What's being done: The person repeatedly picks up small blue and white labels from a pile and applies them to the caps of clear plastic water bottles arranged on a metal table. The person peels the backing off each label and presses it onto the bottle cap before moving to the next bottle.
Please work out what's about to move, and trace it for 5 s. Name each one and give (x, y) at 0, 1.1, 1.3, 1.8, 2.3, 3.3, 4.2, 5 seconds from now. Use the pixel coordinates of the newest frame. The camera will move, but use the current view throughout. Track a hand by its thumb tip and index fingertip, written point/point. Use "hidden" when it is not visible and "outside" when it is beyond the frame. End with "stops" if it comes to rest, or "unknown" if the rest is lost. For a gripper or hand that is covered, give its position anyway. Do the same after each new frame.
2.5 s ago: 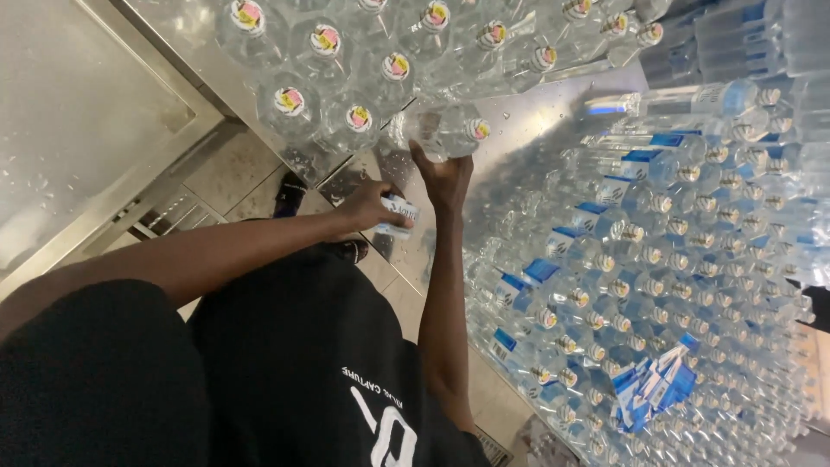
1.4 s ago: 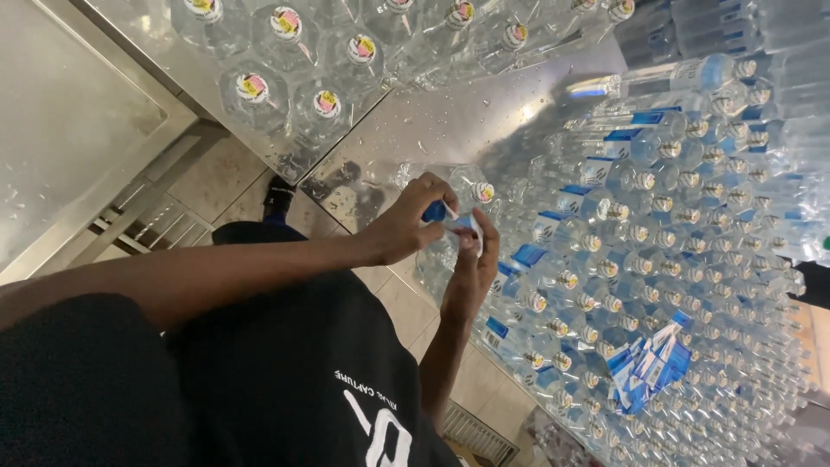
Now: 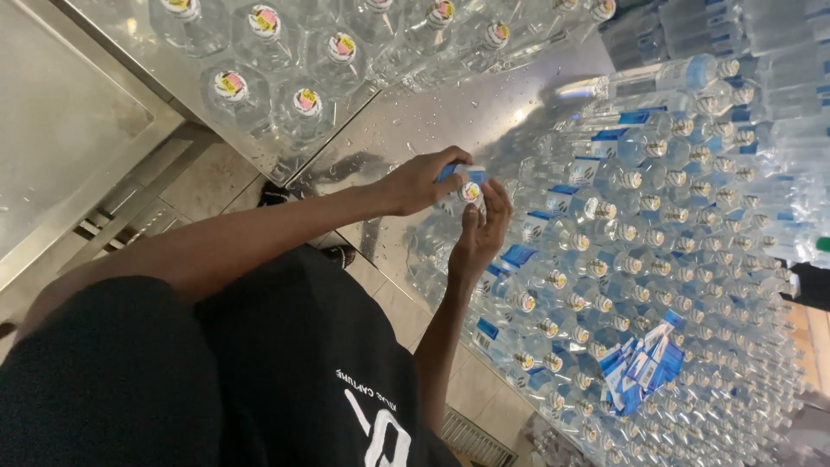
clear water bottle: (449, 193) (449, 190) (449, 188) (442, 186) (441, 186) (438, 277) (481, 323) (481, 323)
blue and white label sleeve: (463, 178) (438, 189) (433, 188) (425, 183) (427, 183) (439, 273) (474, 311) (474, 311)
left hand: (462, 179)/(469, 164) (445, 162)/(459, 158) (439, 161)/(458, 155) (414, 175)/(424, 167) (422, 172)/(430, 174) (438, 260)/(438, 261) (483, 267)/(485, 265) (576, 334)/(585, 336)
right hand: (473, 208)/(483, 186) (469, 214)/(485, 189) (466, 213)/(478, 187) (462, 216)/(474, 192) (467, 218)/(477, 190) (447, 281)/(469, 278) (615, 379)/(625, 373) (659, 385)/(661, 393)

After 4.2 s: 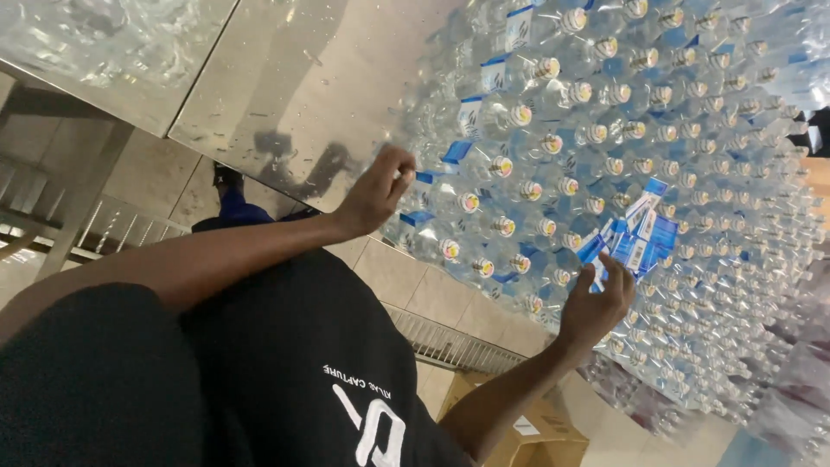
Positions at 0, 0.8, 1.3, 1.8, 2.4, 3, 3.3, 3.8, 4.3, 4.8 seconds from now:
blue and white label sleeve: hidden (641, 269) (456, 148) (312, 112) (280, 120) (348, 74) (328, 56) (311, 69) (320, 76) (253, 43)
left hand: (411, 173)/(414, 170) (520, 221)/(532, 220) (454, 144)/(460, 135) (323, 106)/(325, 83) (294, 35)/(305, 94) (334, 56)/(347, 67) (322, 71)/(329, 65) (324, 78)/(316, 84) (297, 59)/(300, 55) (266, 65)/(261, 31)
right hand: (591, 266)/(600, 256) (641, 261)/(646, 270) (478, 199)/(515, 189) (277, 58)/(338, 28) (263, 131)/(279, 155) (311, 112)/(317, 99) (316, 99)/(332, 73) (318, 89)/(322, 88) (352, 81)/(353, 68) outside

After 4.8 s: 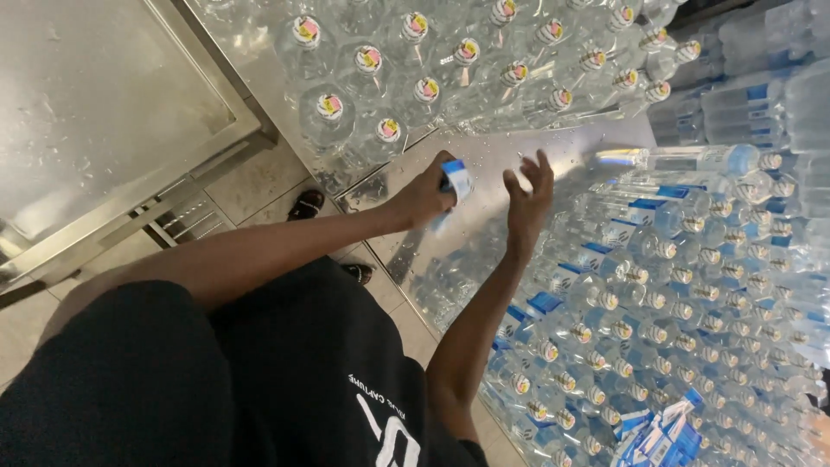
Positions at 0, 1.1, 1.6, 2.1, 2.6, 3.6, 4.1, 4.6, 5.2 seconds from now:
clear water bottle: (530, 108) (530, 108) (530, 108) (530, 108) (530, 108) (514, 201) (509, 201) stops
blue and white label sleeve: (454, 183) (493, 199) (516, 241) (530, 232) (527, 195) (522, 193) (502, 196) (496, 196) (493, 195)
left hand: (456, 199)/(463, 178) (498, 201)/(501, 167) (528, 233)/(527, 208) (549, 210)/(526, 219) (530, 209)/(522, 204) (523, 193)/(539, 170) (504, 187)/(525, 176) (487, 192)/(499, 181) (485, 184)/(491, 187)
right hand: (506, 171)/(543, 151) (503, 252)/(523, 243) (541, 236)/(539, 228) (551, 240)/(558, 227) (555, 246)/(553, 240) (551, 214)/(553, 199) (537, 223)/(540, 207) (542, 231)/(548, 212) (517, 202)/(533, 199)

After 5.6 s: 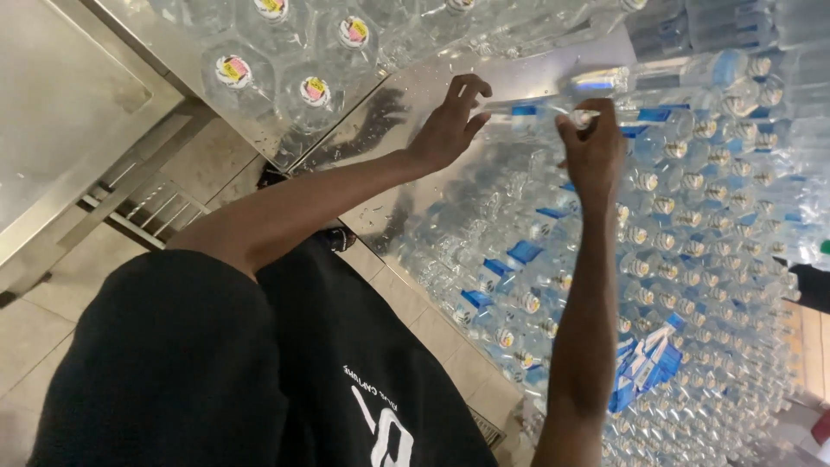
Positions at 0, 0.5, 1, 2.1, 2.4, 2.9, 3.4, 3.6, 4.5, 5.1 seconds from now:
clear water bottle: (538, 122) (669, 49) (635, 50) hidden hidden hidden hidden hidden hidden hidden
blue and white label sleeve: (523, 119) (684, 40) hidden hidden hidden hidden hidden hidden hidden hidden
clear water bottle: hidden (601, 21) (601, 21) (466, 178) (478, 173) (472, 181) stops
blue and white label sleeve: hidden hidden hidden (673, 337) (673, 337) (679, 339) (669, 334) (615, 300) hidden (490, 232)
left hand: (487, 116)/(486, 103) (420, 190)/(430, 179) (438, 154)/(450, 139) (485, 217)/(492, 151) (523, 202)/(533, 154) (580, 281)/(597, 265) (604, 315)/(603, 265) (596, 313)/(605, 259) (513, 201)/(486, 245) (481, 227)/(483, 211)
right hand: (560, 118)/(579, 108) (706, 26)/(714, 26) outside/(671, 6) (609, 255)/(620, 242) (657, 353)/(671, 353) (670, 343)/(672, 337) (685, 354)/(693, 352) (640, 314)/(644, 312) (521, 226)/(496, 247) (477, 233)/(504, 237)

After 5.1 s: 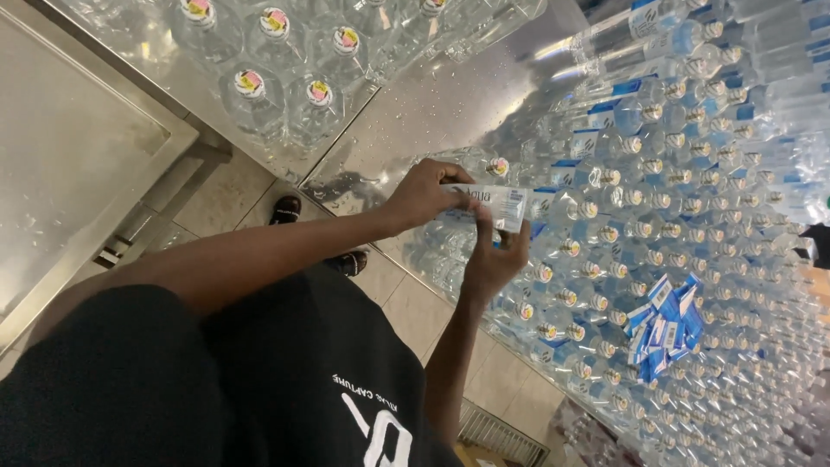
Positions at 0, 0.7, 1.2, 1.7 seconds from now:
blue and white label sleeve: (485, 205) (475, 212) (473, 218) (441, 209)
left hand: (477, 204)/(477, 190) (479, 211)/(481, 199) (491, 229)/(472, 214) (460, 212)/(443, 200)
right hand: (474, 208)/(499, 210) (499, 222)/(494, 212) outside (378, 466)/(287, 443)

